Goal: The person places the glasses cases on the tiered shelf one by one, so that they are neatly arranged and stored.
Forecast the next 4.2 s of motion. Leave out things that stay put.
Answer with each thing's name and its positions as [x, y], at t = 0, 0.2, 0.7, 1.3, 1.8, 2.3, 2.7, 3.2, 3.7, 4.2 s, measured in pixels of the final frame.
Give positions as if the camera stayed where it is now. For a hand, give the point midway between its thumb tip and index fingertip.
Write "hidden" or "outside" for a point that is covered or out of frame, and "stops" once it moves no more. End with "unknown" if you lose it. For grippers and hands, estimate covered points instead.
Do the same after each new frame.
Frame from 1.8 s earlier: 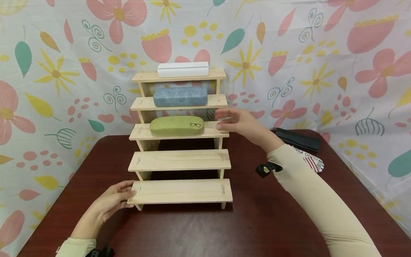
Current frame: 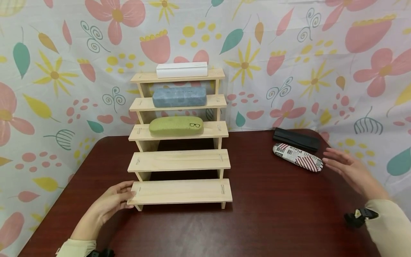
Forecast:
newspaper-print glasses case with red stripes: [298, 158] [298, 158] [298, 158] [296, 157] [296, 156] [297, 155] [299, 152] [290, 143] [286, 137] [277, 135]
right hand: [333, 156] [331, 158] [324, 162] [316, 161] [316, 161] [316, 160] [321, 157] [313, 149] [309, 144] [300, 140]

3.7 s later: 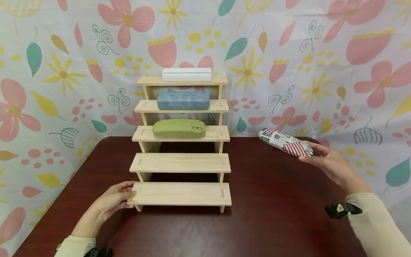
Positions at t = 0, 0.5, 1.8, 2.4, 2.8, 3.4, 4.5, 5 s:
newspaper-print glasses case with red stripes: [286, 143] [278, 140] [229, 141] [202, 149] [184, 155] [179, 160] stops
right hand: [308, 150] [300, 146] [255, 143] [228, 149] [208, 155] [201, 160] [228, 156] [275, 133]

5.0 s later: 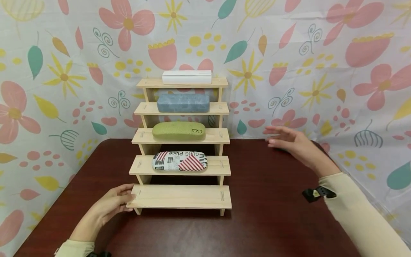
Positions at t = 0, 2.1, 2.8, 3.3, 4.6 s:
black glasses case: hidden hidden [292, 146] [293, 142] [284, 149]

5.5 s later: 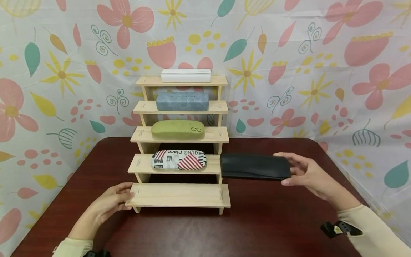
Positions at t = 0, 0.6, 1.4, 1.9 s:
black glasses case: [256, 167] [212, 187] [178, 193] [176, 191]
right hand: [286, 167] [242, 184] [206, 193] [204, 191]

